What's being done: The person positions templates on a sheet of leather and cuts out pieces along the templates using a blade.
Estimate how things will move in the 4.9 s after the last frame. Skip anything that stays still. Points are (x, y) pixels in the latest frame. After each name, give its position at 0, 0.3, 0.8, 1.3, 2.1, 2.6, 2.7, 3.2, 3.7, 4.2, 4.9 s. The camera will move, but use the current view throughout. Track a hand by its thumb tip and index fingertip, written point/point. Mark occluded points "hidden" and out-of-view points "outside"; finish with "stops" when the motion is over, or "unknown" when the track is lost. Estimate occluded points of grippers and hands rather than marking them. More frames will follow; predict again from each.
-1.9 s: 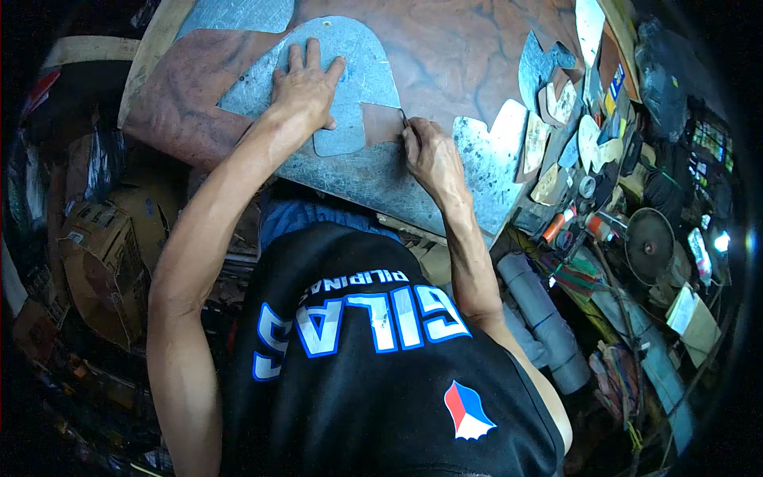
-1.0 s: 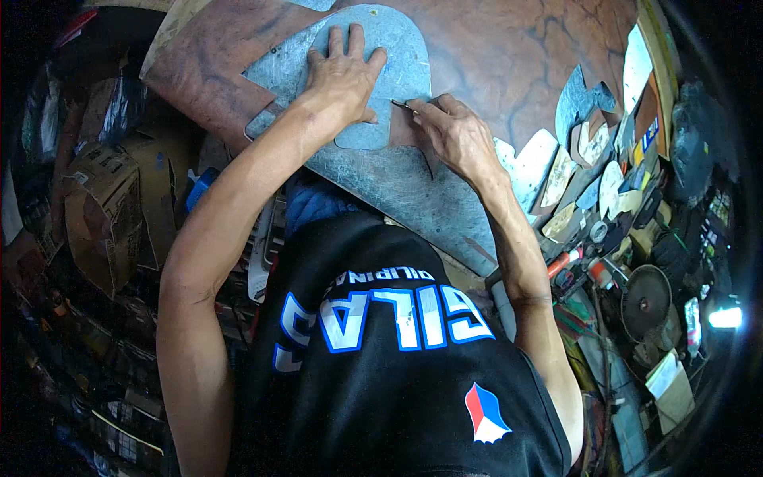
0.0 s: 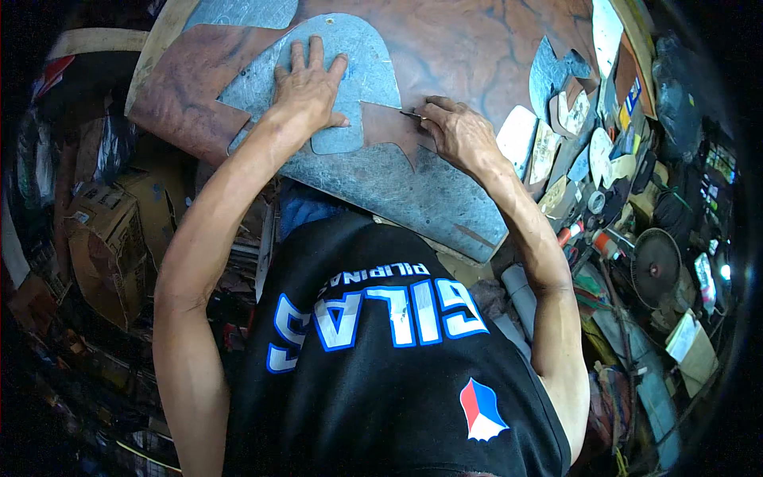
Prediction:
small cutting knife: (412, 114) (413, 115) (413, 113) (406, 112) (405, 133) (369, 123) (368, 123) (368, 138) (365, 155) (358, 164) (359, 170)
left hand: (338, 120)/(344, 55) (337, 119)/(343, 55) (336, 119)/(342, 53) (335, 119)/(341, 53) (342, 117)/(349, 67) (344, 136)/(358, 101) (345, 137)/(360, 102) (343, 137)/(357, 103) (340, 134)/(354, 101) (342, 136)/(351, 107) (324, 127)/(344, 86)
right hand: (427, 121)/(422, 112) (428, 121)/(422, 111) (416, 123)/(416, 105) (411, 125)/(410, 110) (400, 142)/(405, 125) (369, 133)/(376, 119) (369, 131)/(375, 117) (369, 147)/(373, 139) (364, 168)/(370, 156) (352, 169)/(364, 160) (351, 168)/(369, 165)

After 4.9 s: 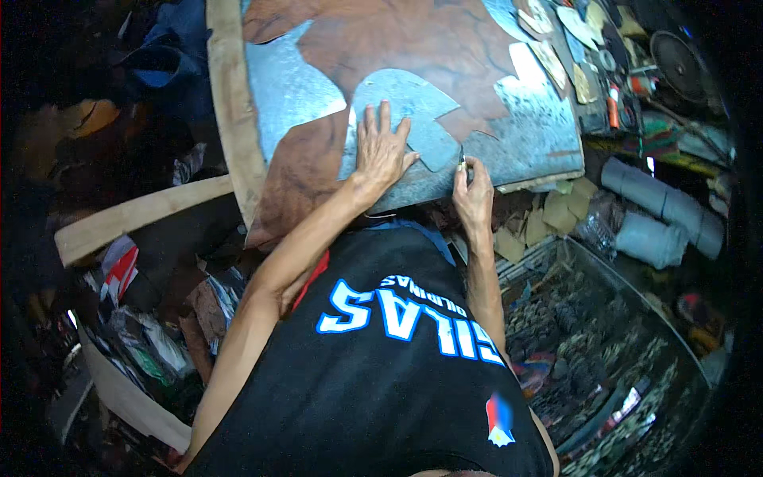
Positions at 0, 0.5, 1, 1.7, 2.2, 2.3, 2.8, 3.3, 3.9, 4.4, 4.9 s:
small cutting knife: (463, 166) (447, 161) (484, 109) (458, 96) (477, 89) (480, 87) (350, 93) (362, 100) (377, 89) (372, 48) (377, 25)
large arched metal template: (405, 110) (411, 112) (492, 75) (492, 77) (482, 76) (481, 75) (477, 80) (477, 80) (477, 80) (477, 80) hidden
arched brown leather cutout: hidden hidden (400, 112) (349, 124) (243, 64) (262, 79) (243, 92) stops
brown leather offcut: hidden hidden hidden hidden hidden hidden (290, 196) (289, 195) (309, 198) (314, 193) (250, 291)
left hand: (418, 156)/(408, 119) (367, 116)/(347, 107) (364, 75)/(348, 74) (291, 105)/(286, 101) (220, 108)/(212, 111) (236, 118)/(222, 120) (340, 99)/(330, 78) (341, 95)/(331, 80) (336, 145)/(306, 127) (303, 192)/(292, 193) (241, 332)/(235, 325)
right hand: (457, 167)/(465, 158) (440, 169)/(457, 131) (478, 115)/(483, 90) (458, 106)/(456, 86) (473, 96)/(472, 79) (472, 93)/(472, 77) (359, 96)/(349, 86) (367, 102)/(360, 95) (373, 94)/(368, 84) (363, 57)/(362, 40) (363, 38)/(365, 23)

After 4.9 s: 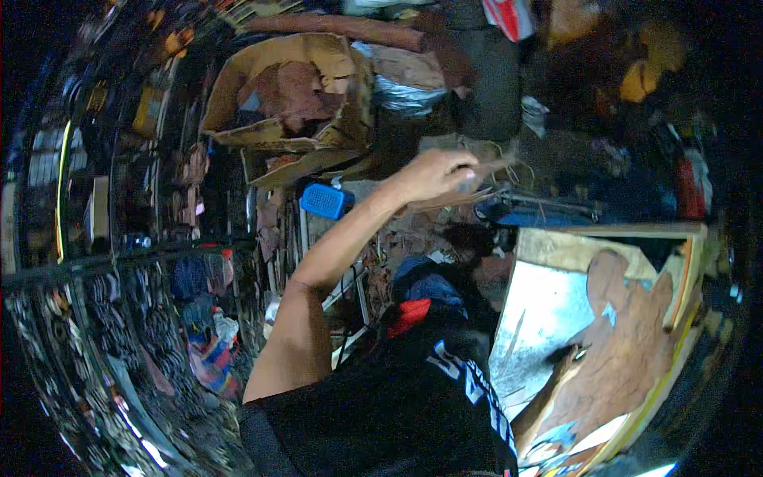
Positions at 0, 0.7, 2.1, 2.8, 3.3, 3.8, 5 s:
small cutting knife: (579, 353) (586, 361) (583, 362) (584, 371) (585, 357) (569, 350) (493, 415)
large brown leather sheet: (620, 358) (620, 358) (620, 358) (620, 358) (620, 358) (620, 358) (605, 379)
brown leather offcut: (471, 181) (431, 60) (340, 65) (307, 61) (357, 93) stops
left hand: (472, 176)/(472, 167) (341, 47)/(334, 42) (315, 78)/(318, 80) (299, 41)/(307, 33) (407, 131)/(417, 133) (423, 135)/(429, 136) (575, 323)/(579, 313)
right hand: (577, 342)/(583, 344) (589, 352)/(587, 348) (581, 352)/(589, 354) (581, 355)/(584, 359) (582, 350)/(595, 357) (566, 347)/(569, 346) (492, 407)/(506, 419)

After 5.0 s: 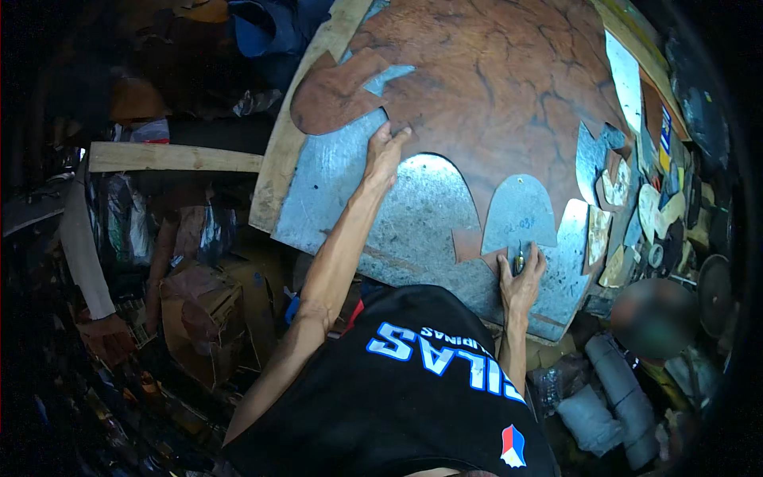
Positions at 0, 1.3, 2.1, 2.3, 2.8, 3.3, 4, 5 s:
small cutting knife: (519, 260) (559, 303) (524, 241) (520, 234) (527, 247) (523, 241) (522, 239) (533, 222)
large arched metal template: (520, 218) (568, 263) (477, 195) (479, 195) (489, 206) (485, 202) (489, 200) (508, 106)
large brown leather sheet: (495, 83) (484, 154) (472, 147) stops
left hand: (405, 127)/(401, 114) (376, 135)/(368, 118) (427, 232)/(422, 201) (441, 248)/(432, 204) (454, 259)/(445, 214) (452, 257)/(437, 216) (449, 257)/(437, 217) (461, 116)/(460, 117)
right hand: (505, 259)/(536, 242) (542, 293)/(571, 290) (513, 243)/(525, 227) (516, 238)/(521, 220) (521, 249)/(526, 230) (517, 243)/(521, 225) (517, 242)/(521, 224) (523, 228)/(532, 217)

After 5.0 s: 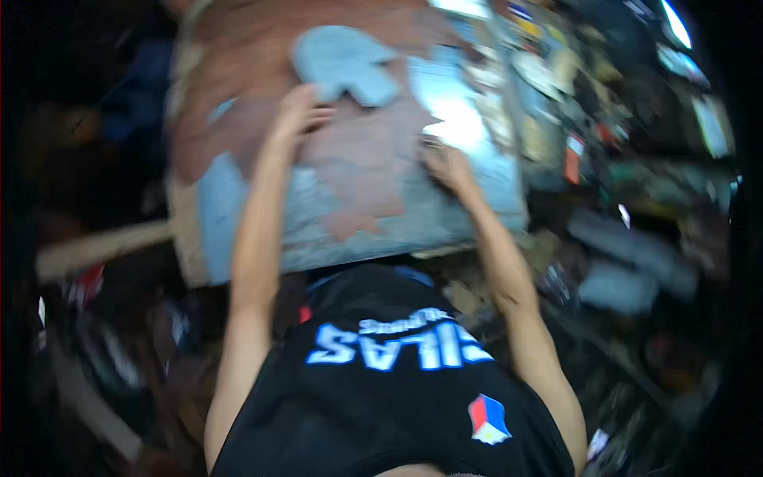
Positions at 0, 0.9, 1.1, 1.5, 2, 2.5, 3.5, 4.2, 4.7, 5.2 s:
small cutting knife: (429, 142) (486, 74) (497, 69) (535, 62) (437, 154) (400, 132) (397, 230) (399, 187) stops
large arched metal template: (340, 60) (362, 84) stops
small cream curved template: (486, 69) (491, 69) (492, 64) (514, 60) (390, 188) (359, 170) (362, 178) (353, 179) stops
left hand: (308, 92)/(311, 95) (290, 149)/(268, 131) (351, 162)/(328, 137) (393, 257)/(386, 230) (369, 212)/(363, 185) (358, 188)/(363, 187) (334, 193)/(322, 172) (350, 217)/(323, 171) unknown
right hand: (422, 152)/(426, 139) (474, 79)/(497, 67) (475, 76)/(494, 66) (530, 67)/(538, 65) (424, 152)/(412, 131) (383, 139)/(386, 134) (378, 213)/(377, 212) (388, 196)/(387, 170) stops

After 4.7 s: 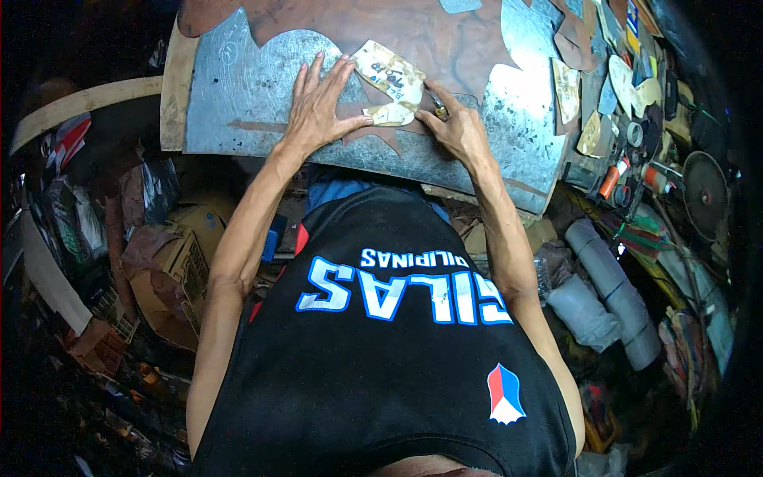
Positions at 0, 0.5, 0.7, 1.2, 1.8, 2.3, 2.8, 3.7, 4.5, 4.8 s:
small cutting knife: (438, 107) (440, 111) (443, 112) (486, 128) (371, 78) (372, 74) (377, 78) (384, 84) (404, 102) (407, 105)
small cream curved template: (392, 81) (391, 83) (394, 82) (393, 83) (404, 58) (402, 54) (401, 56) (406, 66) (400, 72) (403, 73)
right hand: (421, 114)/(431, 84) (422, 117)/(433, 87) (424, 116)/(434, 85) (475, 132)/(487, 114) (380, 92)/(378, 82) (375, 85)/(362, 58) (377, 86)/(369, 66) (401, 99)/(396, 82) (415, 110)/(410, 97) (419, 116)/(416, 103)

